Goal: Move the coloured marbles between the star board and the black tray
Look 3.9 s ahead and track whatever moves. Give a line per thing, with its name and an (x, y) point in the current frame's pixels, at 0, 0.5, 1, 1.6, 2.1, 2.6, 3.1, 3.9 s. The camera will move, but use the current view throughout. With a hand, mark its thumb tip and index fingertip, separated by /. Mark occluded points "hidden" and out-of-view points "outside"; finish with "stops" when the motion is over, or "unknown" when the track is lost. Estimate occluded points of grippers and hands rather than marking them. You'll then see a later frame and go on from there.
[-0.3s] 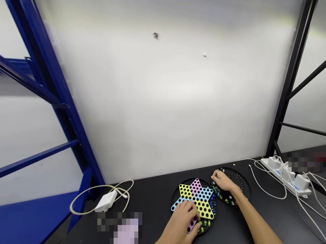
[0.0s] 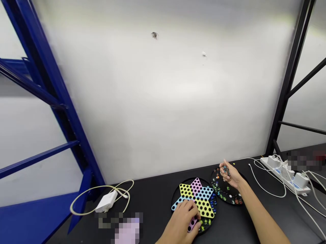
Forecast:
handful of blue-green glass marbles: (226, 170) hidden hidden hidden hidden hidden (205, 183) (205, 183)
right hand: (222, 160)/(221, 168) (220, 194)/(220, 193) (225, 199)/(223, 198) (203, 179)/(204, 181) (202, 180)/(201, 180) (208, 175)/(205, 175) (226, 178)/(229, 183) (225, 168)/(227, 169)

